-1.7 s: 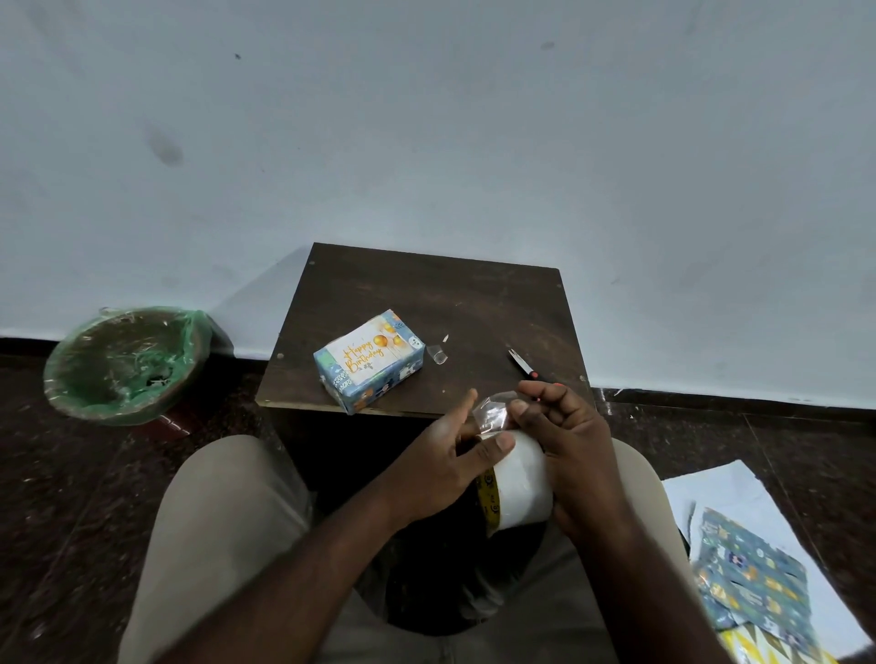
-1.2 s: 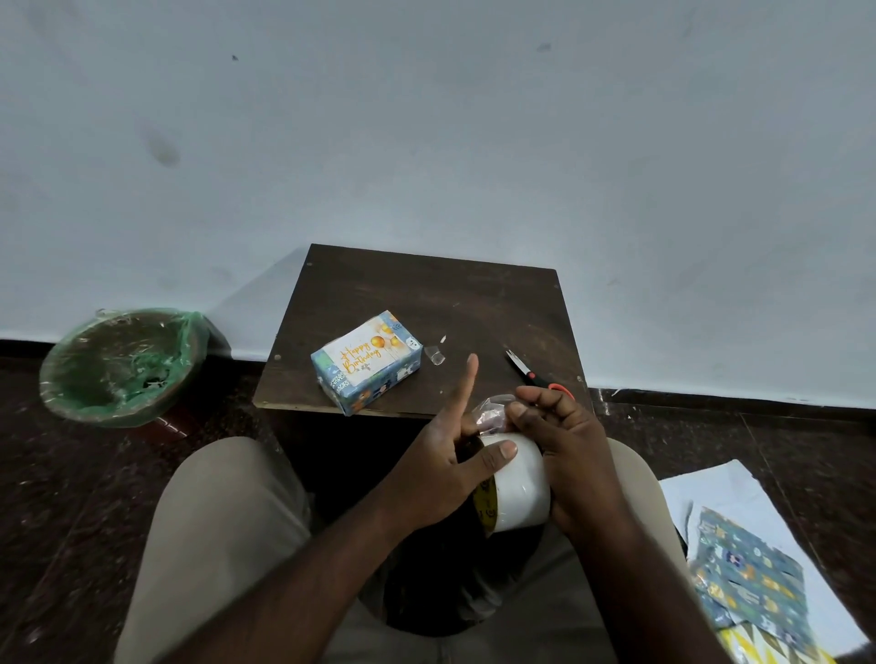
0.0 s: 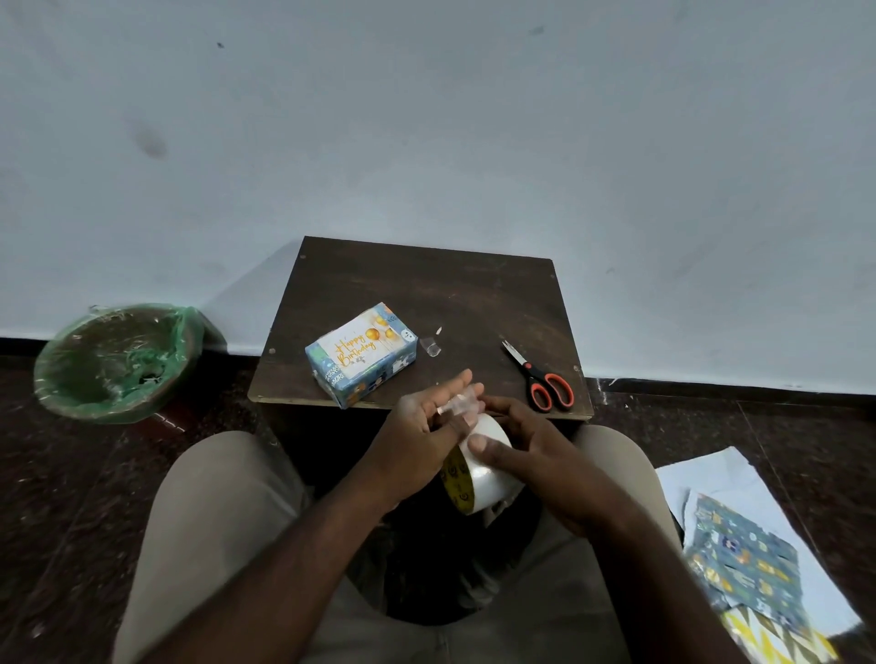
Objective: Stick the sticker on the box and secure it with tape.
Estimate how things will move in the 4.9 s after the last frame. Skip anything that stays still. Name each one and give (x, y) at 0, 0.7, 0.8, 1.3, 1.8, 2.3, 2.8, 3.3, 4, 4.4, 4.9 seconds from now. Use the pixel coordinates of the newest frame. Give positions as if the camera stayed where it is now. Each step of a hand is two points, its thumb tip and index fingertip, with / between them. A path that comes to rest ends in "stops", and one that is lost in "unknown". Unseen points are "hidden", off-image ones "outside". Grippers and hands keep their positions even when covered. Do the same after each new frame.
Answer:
roll of clear tape with yellow core: (479, 468) (464, 454) (464, 452) (451, 466) (447, 480) (447, 480) (441, 480) (441, 509) (436, 528) stops
red and black scissors: (530, 371) (530, 371) (530, 371) (530, 371) (525, 371) (506, 384) (511, 410) (506, 448) (496, 460) (492, 466) (489, 470)
left hand: (468, 418)/(467, 373) (434, 402)/(444, 373) (429, 401)/(441, 373) (437, 407)/(443, 379) (453, 425)/(457, 390) (458, 427)/(457, 388) (436, 420)/(453, 389) (444, 440)/(471, 411) (450, 455)/(480, 431) stops
right hand: (471, 437)/(467, 403) (456, 463)/(454, 410) (455, 462)/(452, 411) (502, 393)/(504, 393) (538, 383)/(547, 376) (525, 395)/(513, 393) (530, 417)/(506, 413) (526, 450)/(503, 450) (516, 464)/(494, 458) (517, 470)/(491, 464) (511, 472)/(484, 463)

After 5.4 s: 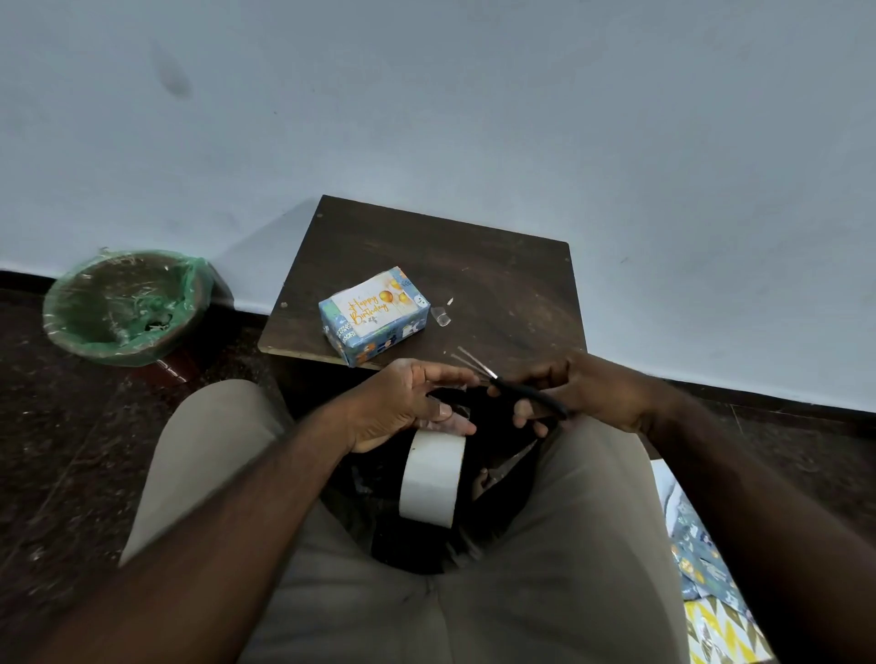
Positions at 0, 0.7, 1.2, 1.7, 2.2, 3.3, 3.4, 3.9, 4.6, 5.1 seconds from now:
roll of clear tape with yellow core: (433, 476) (445, 446) (448, 426) (478, 408) (479, 404) (505, 343) stops
red and black scissors: (506, 386) (524, 347) (542, 356) stops
cut strip of clear tape: (448, 382) (436, 358) (427, 343) hidden hidden (431, 346) (436, 350) (468, 327) (451, 348) (457, 334)
left hand: (453, 419)/(476, 386) (454, 396)/(461, 349) (444, 375)/(449, 330) (480, 377)/(482, 387) (468, 390)/(480, 379) (401, 302)/(454, 338) (401, 300)/(462, 345) (397, 285)/(457, 350) (444, 353)/(452, 341) (440, 352)/(427, 310)
right hand: (516, 407)/(496, 396) (540, 351)/(537, 353) (452, 425)/(455, 366) (505, 405)/(501, 348) (506, 394)/(494, 342) (451, 344)/(456, 336) (448, 350)/(443, 345) (493, 332)/(487, 339) (467, 330)/(441, 356) (479, 333)/(473, 334)

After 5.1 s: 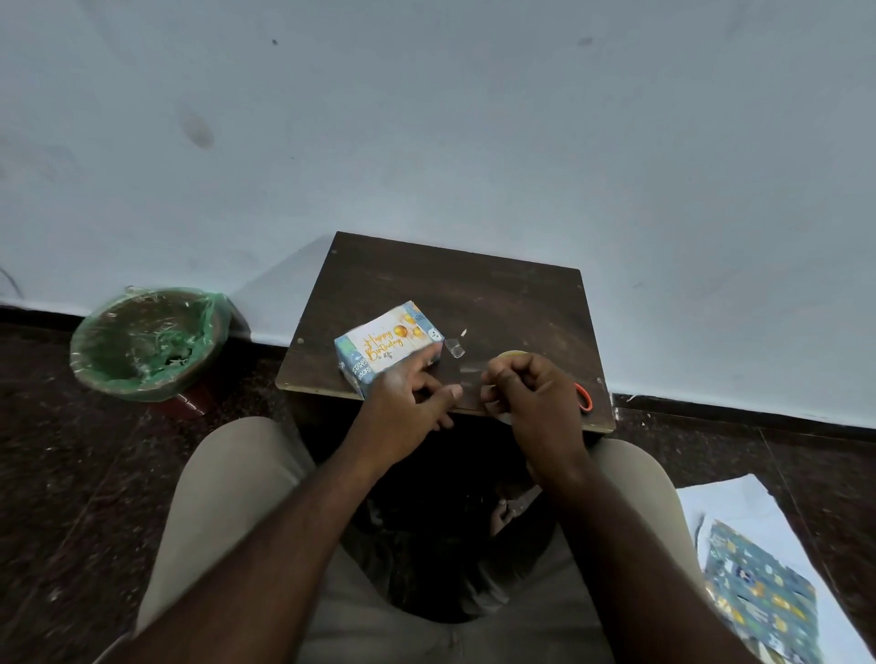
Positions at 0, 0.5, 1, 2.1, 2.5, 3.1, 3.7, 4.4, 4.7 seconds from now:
Happy Birthday sticker: (389, 340) (392, 339) (377, 317) (389, 333) (389, 332) (391, 325) (420, 325) stops
cut strip of clear tape: (472, 370) (450, 287) (452, 294) (448, 344) (444, 343) (440, 345) (429, 342) (419, 352) (417, 353)
left hand: (456, 387)/(441, 345) (398, 371)/(345, 305) (385, 352)/(340, 298) (393, 370)/(359, 322) (394, 374)/(365, 333) (386, 331)/(382, 320) (412, 313)/(403, 340) (404, 326)/(403, 338) (408, 335)/(406, 339)
right hand: (494, 368)/(488, 369) (430, 359)/(462, 290) (430, 348)/(463, 294) (450, 357)/(433, 348) (448, 355)/(427, 352) (446, 358)/(424, 352) (431, 355)/(416, 348) (425, 361)/(412, 348) (421, 366)/(411, 352)

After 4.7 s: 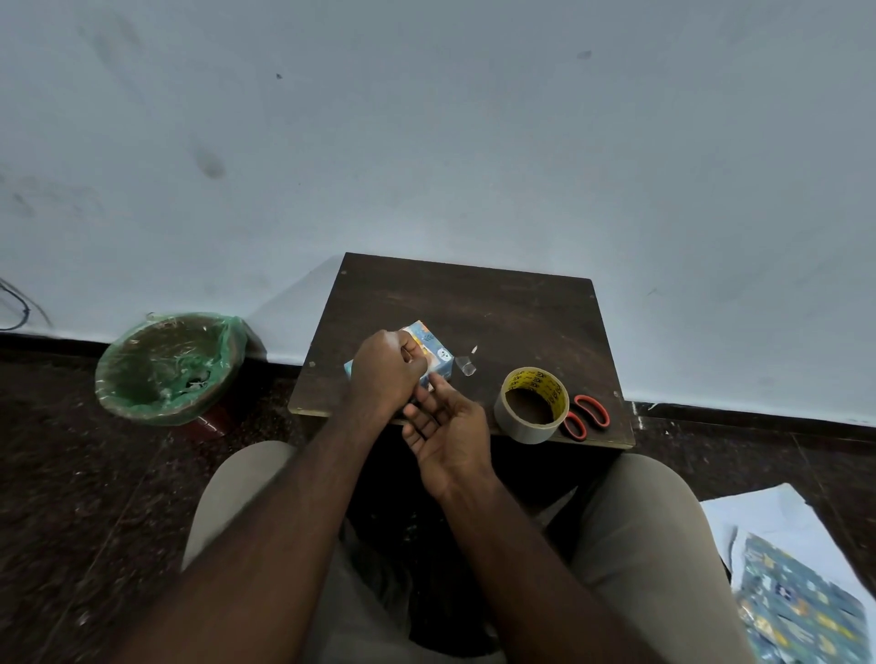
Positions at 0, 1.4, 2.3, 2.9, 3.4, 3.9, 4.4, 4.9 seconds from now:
roll of clear tape with yellow core: (531, 404) (531, 404) (531, 404) (531, 404) (523, 409) (504, 398) (483, 428) (489, 463)
left hand: (417, 356)/(416, 360) (406, 345)/(403, 345) (424, 356)/(399, 342) (425, 366)/(405, 352) (462, 389)/(457, 376) (486, 434)/(464, 394) (479, 447)/(468, 384) (498, 453)/(489, 410)
right hand: (431, 388)/(420, 373) (428, 374)/(425, 382) (423, 380)/(415, 385) (422, 387)/(423, 389) (498, 394)/(507, 360) (504, 415)/(517, 366) (489, 422)/(513, 377) (510, 415)/(507, 422)

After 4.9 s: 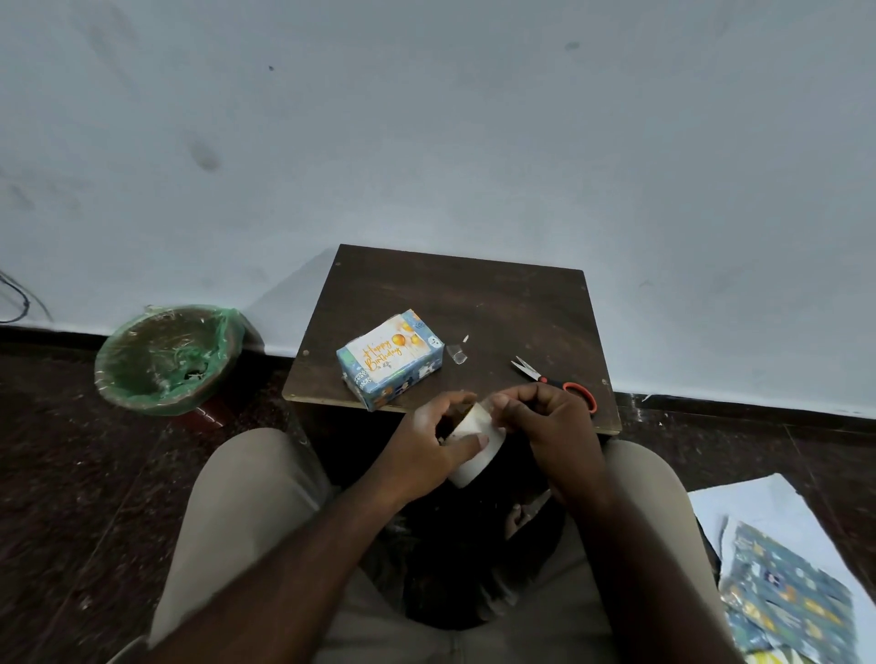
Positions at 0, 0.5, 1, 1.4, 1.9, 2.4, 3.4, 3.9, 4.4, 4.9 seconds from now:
roll of clear tape with yellow core: (475, 445) (478, 473) (474, 481) (497, 502) (509, 531) (491, 483) (501, 494) stops
left hand: (485, 436)/(477, 395) (489, 454)/(511, 427) (502, 468)/(505, 403) (524, 506)/(543, 414) (535, 536)/(568, 471) (489, 451)/(507, 404) (495, 461)/(505, 390) (487, 453)/(500, 399) (486, 456)/(488, 393) (484, 460)/(480, 394)
right hand: (496, 399)/(494, 406) (500, 408)/(497, 415) (516, 404)/(532, 391) (522, 420)/(522, 396) (536, 425)/(509, 387) (484, 429)/(475, 419) (489, 428)/(479, 425) (481, 432)/(474, 423) (483, 430)/(475, 421) (488, 423)/(474, 416)

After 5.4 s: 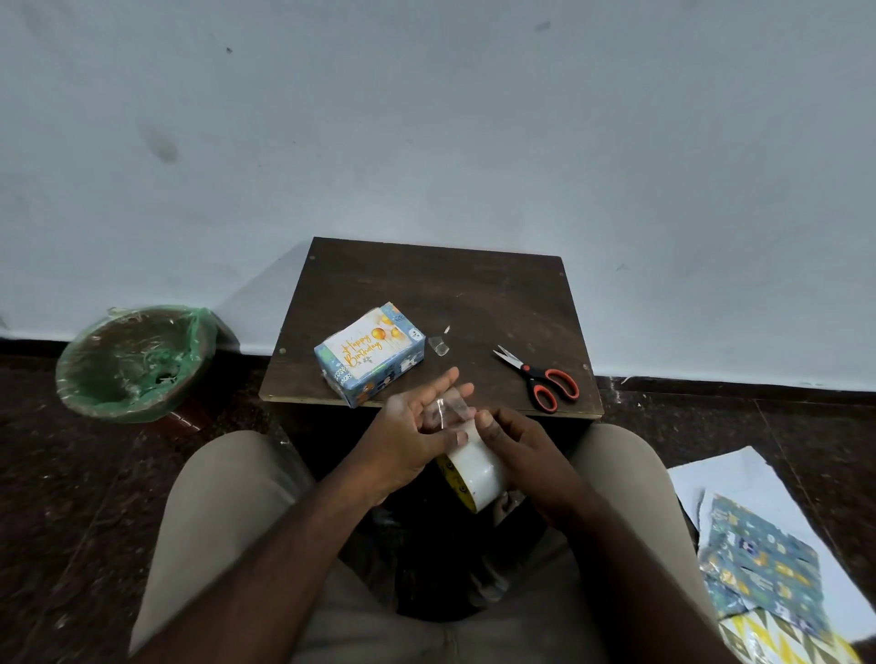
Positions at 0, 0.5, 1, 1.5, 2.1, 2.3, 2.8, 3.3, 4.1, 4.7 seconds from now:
roll of clear tape with yellow core: (472, 470) (456, 470) (451, 472) (463, 483) (444, 504) (449, 493) (451, 495) (466, 530) (470, 540) (468, 543)
red and black scissors: (531, 374) (528, 373) (513, 375) (529, 410) (543, 445) (547, 442) (551, 438) (561, 441) (555, 450) (545, 452)
left hand: (456, 443)/(449, 377) (449, 440)/(449, 374) (448, 440)/(447, 376) (456, 444)/(461, 382) (465, 475)/(482, 414) (451, 466)/(472, 399) (460, 456)/(485, 388) (480, 470)/(513, 405) (490, 471)/(521, 404) (487, 475)/(518, 411)
right hand: (475, 413)/(456, 420) (543, 388)/(544, 363) (531, 388)/(524, 382) (557, 419)/(527, 399) (566, 446)/(538, 434) (560, 445)/(531, 430) (559, 439)/(525, 422) (568, 439)/(524, 422) (565, 446)/(525, 430) (555, 449)/(519, 431)

